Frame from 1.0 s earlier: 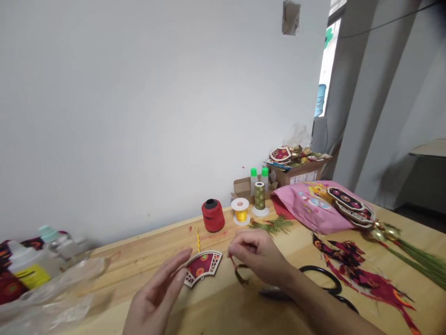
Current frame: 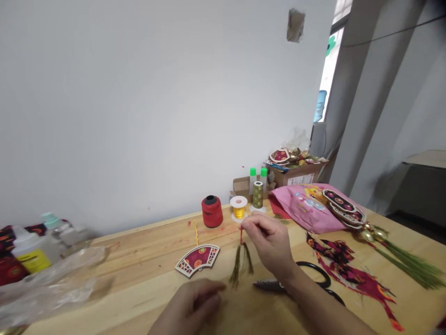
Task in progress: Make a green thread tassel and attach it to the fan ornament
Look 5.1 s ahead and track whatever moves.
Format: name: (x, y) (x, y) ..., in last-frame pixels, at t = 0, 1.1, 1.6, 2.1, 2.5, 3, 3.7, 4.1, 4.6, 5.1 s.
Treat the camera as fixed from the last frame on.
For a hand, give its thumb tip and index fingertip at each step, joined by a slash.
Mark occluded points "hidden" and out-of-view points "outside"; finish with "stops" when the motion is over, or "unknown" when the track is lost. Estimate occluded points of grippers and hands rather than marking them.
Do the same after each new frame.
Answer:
green thread tassel with red tie cord: (241, 260) (207, 296) (206, 290) (208, 287) (206, 308) (199, 313) (198, 314) (196, 318) (184, 299) (192, 291)
left hand: (222, 289)/(227, 285) (213, 272)/(225, 272) (208, 267)/(223, 274) (211, 273)/(221, 284) (212, 276)/(218, 287) (211, 274)/(216, 289) (210, 272)/(220, 291) (211, 278)/(215, 298) (192, 274)/(189, 296) (201, 270)/(200, 291)
right hand: (244, 222)/(243, 234) (222, 244)/(222, 258) (224, 243)/(223, 257) (223, 245)/(223, 258) (222, 243)/(223, 256) (221, 247)/(214, 235) (212, 278)/(210, 279) (213, 264)/(211, 270) (217, 268)/(219, 278) (231, 229)/(231, 243)

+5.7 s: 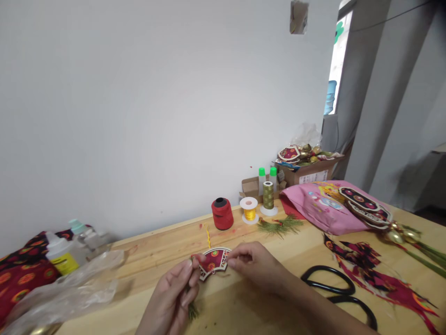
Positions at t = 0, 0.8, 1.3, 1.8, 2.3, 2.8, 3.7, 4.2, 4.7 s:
green thread tassel with red tie cord: (192, 298) (198, 296) (208, 282) (216, 295) (220, 293) (214, 293) (217, 291) (215, 286) (213, 293)
left hand: (196, 262)/(202, 266) (205, 263)/(208, 285) (214, 270)/(212, 299) (225, 283)/(228, 306) (227, 279)/(227, 302) (216, 267)/(227, 271) (217, 265)/(229, 265) (217, 266)/(227, 266) (214, 265)/(223, 272)
right hand: (231, 261)/(227, 267) (229, 256)/(223, 260) (238, 244)/(241, 254) (236, 244)/(240, 256) (225, 271)/(228, 282) (223, 277)/(226, 287) (223, 277)/(227, 287) (229, 263)/(230, 272) (223, 272)/(223, 279)

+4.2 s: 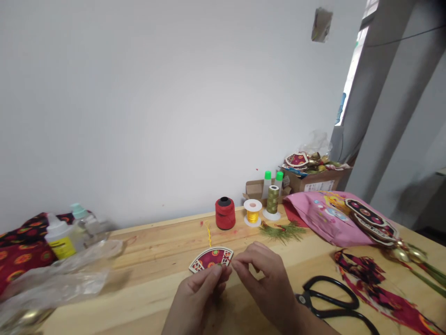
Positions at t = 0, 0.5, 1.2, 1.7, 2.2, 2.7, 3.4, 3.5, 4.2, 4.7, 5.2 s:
green thread tassel with red tie cord: (219, 286) (217, 293) (219, 296) (215, 298) (216, 296) (214, 298) (209, 314) (211, 312) (217, 309) (215, 310) (209, 311)
left hand: (221, 265)/(231, 267) (219, 264)/(227, 272) (224, 270)/(231, 276) (222, 268)/(229, 274) (224, 269)/(235, 271) (226, 273)/(235, 273) (228, 283)/(237, 283) (228, 283)/(238, 286) (227, 282)/(239, 286) (226, 280)/(225, 307) (225, 272)/(220, 303)
right hand: (236, 264)/(235, 273) (228, 272)/(227, 280) (226, 278)/(225, 286) (228, 273)/(225, 277) (227, 271)/(226, 277) (227, 272)/(224, 277) (223, 280)/(223, 280) (222, 281)/(221, 273) (225, 277)/(222, 279) (225, 275)/(223, 278) (224, 273)/(216, 271)

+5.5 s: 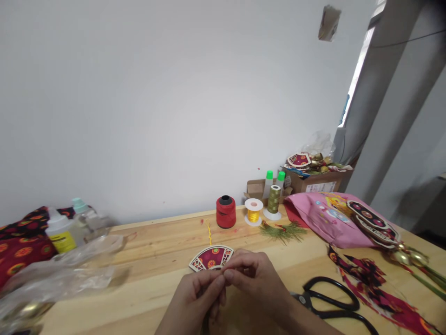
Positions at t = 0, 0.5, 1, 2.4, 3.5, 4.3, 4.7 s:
green thread tassel with red tie cord: (210, 310) (209, 309) (209, 305) (209, 298) (208, 299) (208, 310) (208, 315)
left hand: (229, 273)/(224, 304) (220, 267)/(225, 301) (224, 271)/(225, 293) (220, 264)/(214, 289) (219, 266)/(211, 291) (222, 266)/(214, 294) (222, 269)/(220, 298)
right hand: (224, 274)/(221, 274) (225, 270)/(223, 279) (228, 261)/(222, 276) (224, 281)/(223, 288) (232, 265)/(227, 256) (226, 266)/(222, 263) (224, 272)/(221, 275)

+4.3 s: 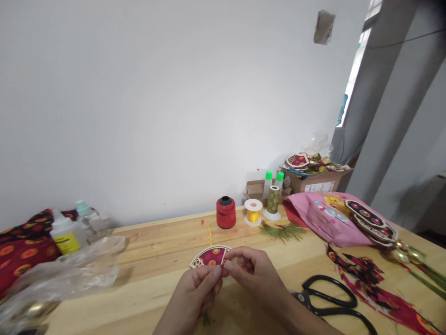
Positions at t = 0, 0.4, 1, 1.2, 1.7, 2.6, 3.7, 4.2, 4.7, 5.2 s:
green thread tassel with red tie cord: (208, 307) (209, 312) (209, 310) (208, 310) (209, 308) (209, 306) (210, 305) (210, 306) (209, 310) (206, 296)
left hand: (223, 264)/(215, 292) (223, 268)/(220, 295) (227, 269)/(217, 295) (226, 269)/(218, 296) (225, 270)/(220, 294) (222, 272)/(217, 296) (227, 276)/(234, 291) (223, 275)/(226, 295) (226, 268)/(216, 297) (218, 260)/(211, 284)
right hand: (226, 265)/(223, 262) (225, 270)/(221, 274) (224, 270)/(222, 273) (224, 268)/(220, 273) (232, 265)/(226, 263) (231, 273)/(224, 271) (230, 273)/(224, 274) (232, 272)/(228, 277) (233, 271)/(227, 278) (233, 268)/(229, 278)

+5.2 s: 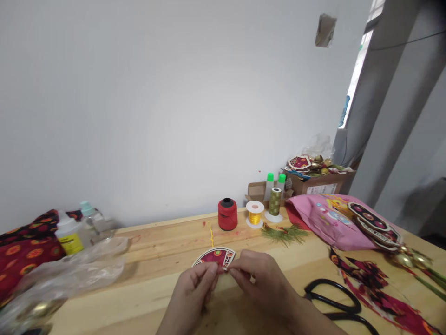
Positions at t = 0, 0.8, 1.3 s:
green thread tassel with red tie cord: (208, 299) (212, 292) (210, 310)
left hand: (220, 262)/(213, 287) (221, 266)/(220, 288) (220, 271)/(222, 293)
right hand: (235, 270)/(231, 280) (233, 285)/(232, 290) (231, 272)/(227, 285)

